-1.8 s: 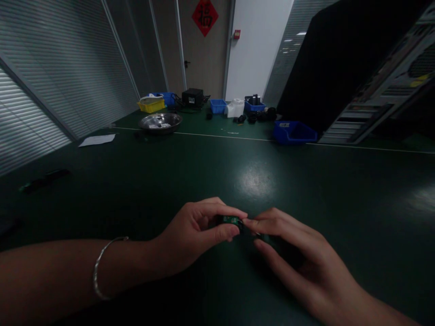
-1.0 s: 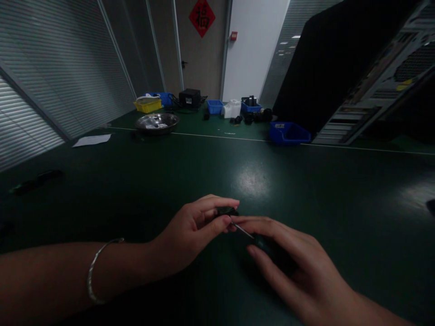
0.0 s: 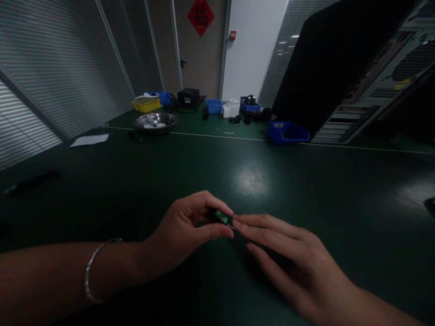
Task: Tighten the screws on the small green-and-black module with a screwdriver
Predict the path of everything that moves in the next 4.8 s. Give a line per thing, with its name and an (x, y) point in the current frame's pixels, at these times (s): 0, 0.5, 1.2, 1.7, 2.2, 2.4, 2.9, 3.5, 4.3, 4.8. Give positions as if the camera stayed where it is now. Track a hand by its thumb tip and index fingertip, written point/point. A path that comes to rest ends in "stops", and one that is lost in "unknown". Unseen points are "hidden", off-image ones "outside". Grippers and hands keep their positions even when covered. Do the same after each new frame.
green-and-black screwdriver: (256, 241) (257, 242) (258, 240) (256, 240) (260, 234) (266, 227) (265, 228) (263, 244) (268, 243) (262, 250)
small black module housing: (220, 219) (219, 218) (220, 221) (222, 222) (219, 216) (226, 245) (232, 277) (231, 250) (234, 243) (235, 242)
small green circuit board: (222, 217) (220, 216) (223, 220) (224, 220) (220, 213) (232, 244) (249, 268) (249, 258) (242, 246) (240, 246)
left hand: (234, 236)/(231, 218) (233, 232)/(230, 218) (235, 238)/(236, 222) (236, 237)/(236, 219) (233, 230)/(233, 219) (240, 260)/(242, 251) (242, 270)/(248, 241) (244, 281)/(240, 245) (247, 279)/(242, 234) (238, 251)/(243, 240)
right hand: (257, 251)/(227, 229) (257, 249)/(228, 230) (255, 250)/(229, 231) (254, 251)/(231, 232) (258, 246)/(238, 225) (261, 235)/(245, 215) (260, 235)/(244, 217) (266, 269)/(253, 257) (256, 259)/(251, 251) (257, 260)/(243, 254)

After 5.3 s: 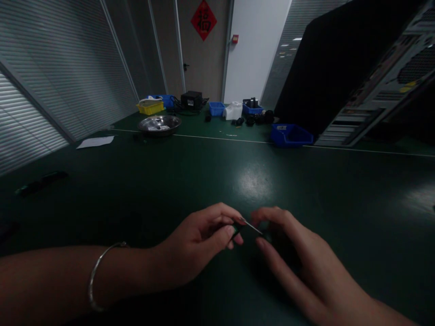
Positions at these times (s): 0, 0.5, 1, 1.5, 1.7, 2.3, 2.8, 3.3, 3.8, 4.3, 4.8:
green-and-black screwdriver: (265, 236) (262, 233) (265, 239) (266, 240) (266, 243) (270, 236) (264, 238) (265, 240) (270, 229) (267, 235) (262, 247)
small black module housing: (236, 230) (236, 225) (229, 227) (231, 227) (229, 220) (234, 226) (229, 223) (233, 230) (228, 263) (229, 269) (230, 257)
small green circuit board: (233, 227) (233, 221) (231, 225) (231, 224) (228, 217) (237, 222) (233, 222) (233, 226) (236, 244) (239, 261) (241, 254)
left hand: (236, 231)/(247, 228) (234, 225)/(244, 214) (236, 236)/(248, 223) (238, 236)/(245, 219) (235, 227)/(242, 210) (237, 237)/(241, 216) (236, 235)/(242, 221) (240, 241)/(246, 225) (236, 249)/(243, 265) (238, 256)/(250, 259) (256, 305)/(232, 247)
right hand: (263, 245)/(250, 229) (265, 244)/(243, 231) (266, 248)/(242, 236) (265, 247)/(247, 238) (263, 251)/(245, 234) (265, 247)/(246, 226) (263, 244)/(240, 235) (263, 249)/(243, 240) (264, 237)/(250, 227) (261, 241)/(248, 238) (255, 265)/(247, 258)

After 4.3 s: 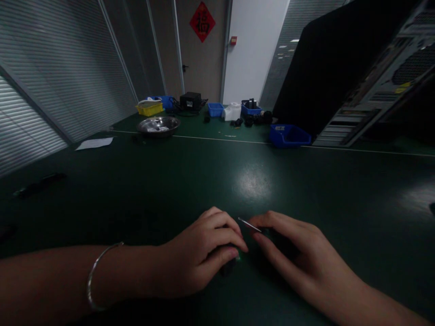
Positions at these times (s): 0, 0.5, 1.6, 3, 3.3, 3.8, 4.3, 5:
green-and-black screwdriver: (265, 233) (260, 245) (275, 250) (283, 241) (274, 236) (268, 232) (263, 235) (263, 242)
small black module housing: (228, 266) (229, 255) (236, 242) (234, 234) (232, 233) (230, 230) (224, 220) (227, 227)
small green circuit board: (238, 258) (240, 252) (243, 243) (232, 231) (231, 227) (229, 222) (227, 219) (230, 226)
left hand: (237, 253)/(249, 257) (255, 301)/(231, 245) (250, 278)/(241, 233) (236, 241)/(239, 228) (237, 235)/(240, 225) (234, 227)/(239, 220) (235, 233)/(238, 218) (241, 241)/(244, 227)
right hand: (259, 238)/(246, 236) (253, 263)/(246, 256) (254, 257)/(257, 257) (265, 246)/(262, 249) (264, 243)/(255, 235) (261, 237)/(253, 230) (259, 242)/(243, 234) (261, 246)/(240, 238)

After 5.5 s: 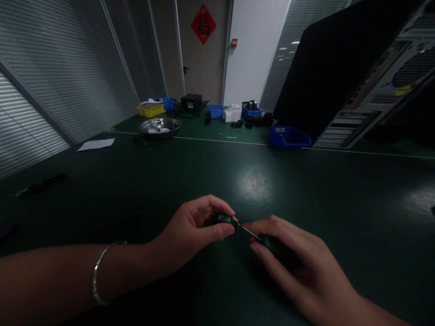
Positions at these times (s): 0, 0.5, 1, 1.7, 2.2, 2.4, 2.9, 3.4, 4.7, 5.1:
green-and-black screwdriver: (264, 241) (264, 245) (265, 242) (260, 248) (263, 248) (265, 250) (265, 246) (258, 246) (267, 234) (264, 235)
small black module housing: (226, 222) (234, 219) (225, 223) (227, 225) (229, 228) (230, 230) (224, 224) (226, 227) (232, 224) (231, 216)
small green circuit board: (226, 218) (232, 214) (227, 221) (229, 223) (229, 224) (229, 227) (227, 223) (229, 227) (230, 218) (232, 209)
left hand: (236, 232)/(236, 219) (232, 222)/(237, 208) (237, 241)/(234, 222) (237, 238)/(240, 223) (237, 241)/(241, 223) (239, 244)/(243, 226) (236, 240)/(235, 223) (238, 243)/(239, 226) (232, 229)/(240, 214) (227, 215)/(241, 203)
right hand: (257, 250)/(241, 237) (256, 252)/(235, 223) (264, 252)/(241, 242) (261, 254)/(240, 251) (255, 254)/(237, 247) (254, 256)/(237, 248) (263, 254)/(244, 246) (264, 258)/(244, 255) (262, 241)/(248, 238) (259, 244)/(242, 238)

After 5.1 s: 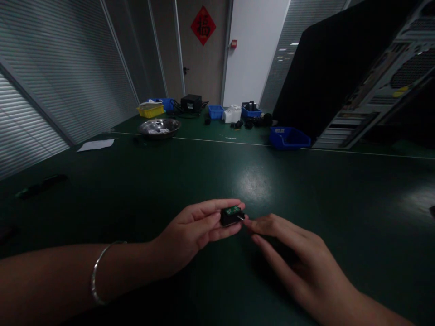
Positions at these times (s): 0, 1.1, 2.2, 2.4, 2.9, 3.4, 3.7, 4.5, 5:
green-and-black screwdriver: (264, 235) (267, 244) (267, 235) (264, 233) (258, 257) (258, 258) (260, 261) (278, 245) (272, 254)
small black module housing: (231, 216) (232, 226) (227, 275) (226, 273) (227, 257) (233, 238) (233, 237) (235, 245) (233, 245)
small green circuit board: (232, 210) (233, 223) (241, 272) (244, 271) (241, 265) (244, 264) (245, 265) (246, 247) (241, 250)
left hand: (227, 216)/(241, 204) (237, 233)/(240, 222) (238, 259)/(250, 264) (239, 260)/(241, 251) (246, 301)/(236, 253) (245, 274)/(240, 231) (246, 277)/(239, 229) (249, 287)/(239, 233) (251, 289)/(238, 238)
right hand: (259, 245)/(242, 238) (262, 254)/(243, 248) (260, 242)/(247, 229) (259, 242)/(246, 228) (256, 280)/(243, 267) (255, 274)/(243, 266) (255, 272)/(242, 267) (254, 258)/(261, 247) (252, 263)/(260, 261)

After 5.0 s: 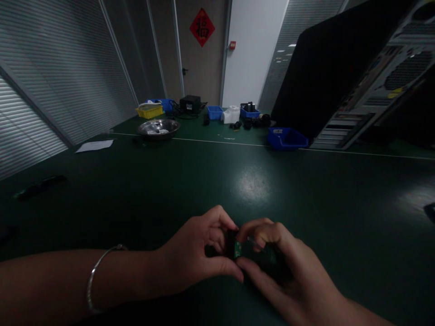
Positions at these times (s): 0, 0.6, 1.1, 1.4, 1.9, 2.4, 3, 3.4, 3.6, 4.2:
green-and-black screwdriver: (268, 253) (266, 259) (269, 256) (265, 255) (266, 243) (275, 234) (270, 228) stops
small black module housing: (230, 244) (230, 243) (231, 234) (229, 230) (231, 230) (231, 221) stops
small green circuit board: (238, 249) (237, 245) (233, 246) (231, 244) (239, 238) (249, 228) (244, 229) stops
left hand: (248, 287)/(235, 238) (248, 275)/(236, 240) (233, 247)/(237, 230) (233, 243)/(233, 225) (241, 246)/(236, 226) (228, 222)/(229, 214) stops
right hand: (248, 262)/(256, 259) (247, 260)/(253, 263) (251, 256)/(257, 255) (249, 255)/(252, 251) (246, 242)/(245, 246) (256, 233)/(251, 232) (252, 230)/(253, 228) (250, 231)/(248, 229) stops

